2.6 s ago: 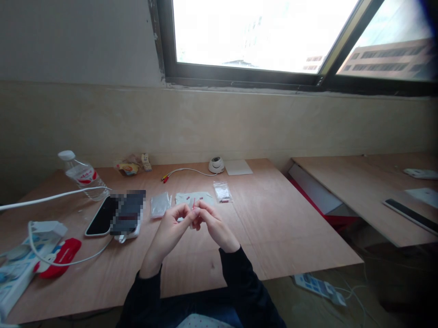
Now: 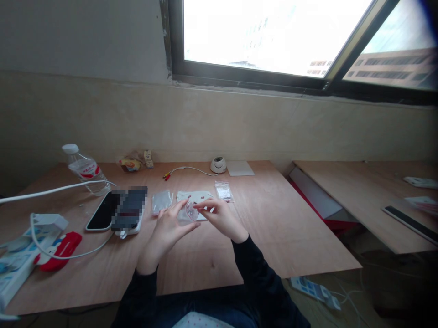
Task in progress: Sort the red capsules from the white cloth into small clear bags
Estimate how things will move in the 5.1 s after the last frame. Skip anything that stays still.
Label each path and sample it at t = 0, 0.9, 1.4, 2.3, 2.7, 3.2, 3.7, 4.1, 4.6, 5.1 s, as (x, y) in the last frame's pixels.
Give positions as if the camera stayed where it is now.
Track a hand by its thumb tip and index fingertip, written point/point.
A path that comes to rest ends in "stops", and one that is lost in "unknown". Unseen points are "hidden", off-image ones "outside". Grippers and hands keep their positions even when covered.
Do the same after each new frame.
red capsule: (203, 198) (203, 198) (200, 194) (189, 196) hidden hidden hidden hidden hidden hidden
left hand: (196, 221)/(190, 200) (193, 219)/(188, 205) (194, 214)/(189, 204) (193, 213)/(190, 203) (193, 214)/(189, 204) (192, 214)/(189, 204) (191, 214)/(187, 204) stops
right hand: (200, 209)/(193, 207) (197, 192)/(198, 193) (199, 195)/(199, 194) (191, 196)/(193, 196) (193, 193)/(193, 192) (189, 199)/(190, 198) (188, 199)/(189, 197) (185, 196)/(187, 195) (186, 192)/(186, 192) (188, 199)/(188, 197)

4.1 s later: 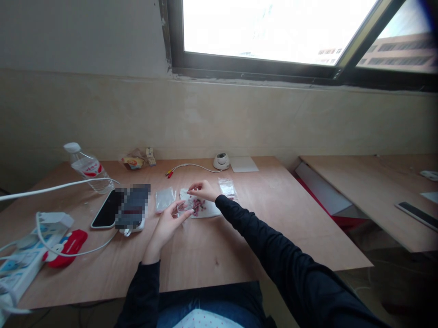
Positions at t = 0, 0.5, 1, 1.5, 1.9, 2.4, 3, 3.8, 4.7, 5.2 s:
small clear zip bag: (185, 210) (184, 209) (185, 209) (184, 209) (182, 207) (183, 208) (184, 210) (181, 210) (191, 211) (197, 215)
right hand: (188, 193)/(190, 193) (189, 190)/(189, 189) (191, 196)/(191, 195) (187, 194)/(188, 195) (190, 200)/(190, 200) (190, 215)/(190, 213) (192, 199)/(191, 199) (184, 203)/(186, 204) (188, 216)/(190, 195) (204, 201)/(202, 203)

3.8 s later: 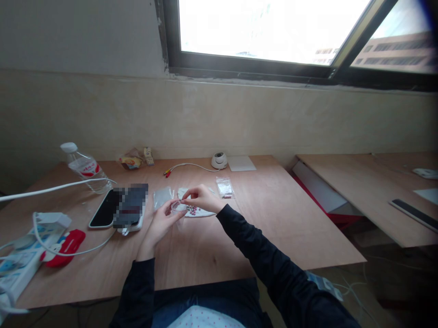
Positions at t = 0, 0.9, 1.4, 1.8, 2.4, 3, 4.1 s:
small clear zip bag: (179, 209) (188, 210) (194, 213) (191, 212) (195, 209) stops
left hand: (186, 211)/(183, 200) (192, 209)/(186, 203) (189, 204)/(188, 206) (185, 202)/(184, 202) (188, 202)/(186, 201) (191, 204)/(189, 203) (195, 206)/(197, 203)
right hand: (182, 202)/(183, 203) (186, 214)/(187, 195) (200, 199)/(199, 201) (201, 202)/(200, 203) (203, 200)/(204, 202) (202, 202)/(202, 202) (198, 205)/(197, 204)

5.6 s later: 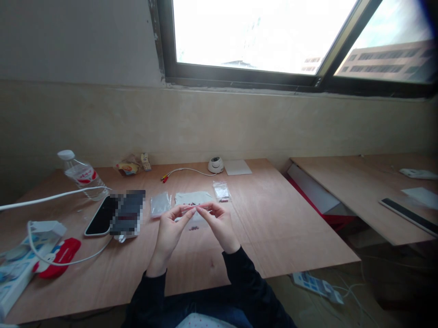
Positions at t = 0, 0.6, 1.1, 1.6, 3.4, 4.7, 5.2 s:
small clear zip bag: (195, 219) (195, 216) (199, 218) (215, 223) (222, 193) stops
small clear zip bag: hidden hidden hidden hidden (161, 205) (179, 196) (188, 205)
left hand: (195, 211)/(196, 208) (192, 209)/(191, 208) (195, 210)/(196, 211) (212, 219)/(214, 213) (161, 217)/(162, 210) (183, 213)/(183, 210) (194, 217)/(191, 218)
right hand: (199, 209)/(198, 209) (202, 207)/(199, 208) (209, 209)/(205, 209) (214, 218)/(212, 217) (172, 211)/(167, 207) (187, 207)/(187, 207) (192, 211)/(192, 214)

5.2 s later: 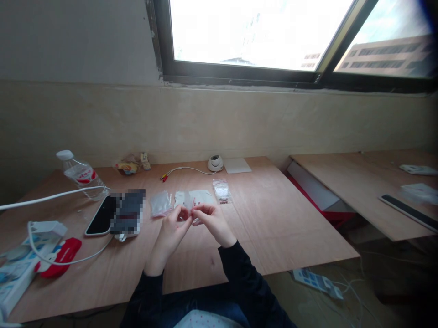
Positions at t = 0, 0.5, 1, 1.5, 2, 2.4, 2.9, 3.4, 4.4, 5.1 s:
small clear zip bag: (188, 204) (194, 210) (193, 216) (192, 217) (192, 216) (193, 213) (192, 215) (193, 216) (194, 224) (184, 218)
left hand: (194, 215)/(191, 217) (199, 220)/(196, 231) (199, 223)/(196, 238) (194, 221)/(194, 237) (193, 222)/(190, 237) (194, 217)/(190, 230) (192, 215)/(192, 228) (193, 217)/(191, 231) (196, 227)/(198, 216) (191, 229)/(187, 209)
right hand: (191, 210)/(192, 212) (195, 212)/(197, 218) (195, 217)/(198, 222) (195, 215)/(200, 226) (192, 219)/(196, 230) (191, 226)/(193, 232) (192, 218)/(196, 229) (193, 214)/(195, 228) (193, 231)/(189, 212) (200, 202)/(195, 201)

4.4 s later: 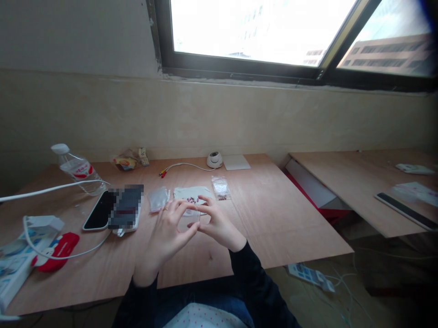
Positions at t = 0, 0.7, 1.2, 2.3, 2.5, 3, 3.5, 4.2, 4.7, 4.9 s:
small clear zip bag: (193, 220) (183, 214) (176, 213) stops
left hand: (194, 222)/(196, 212) (190, 225)/(186, 205) (184, 215)/(182, 204) stops
right hand: (192, 226)/(188, 208) (199, 198)/(194, 197) (200, 208)/(199, 206) (196, 211)/(195, 209) (193, 208)/(194, 208) (189, 203)/(189, 203) (188, 215)/(189, 214) (185, 202)/(185, 202) (190, 213)/(190, 213) (187, 203)/(189, 204)

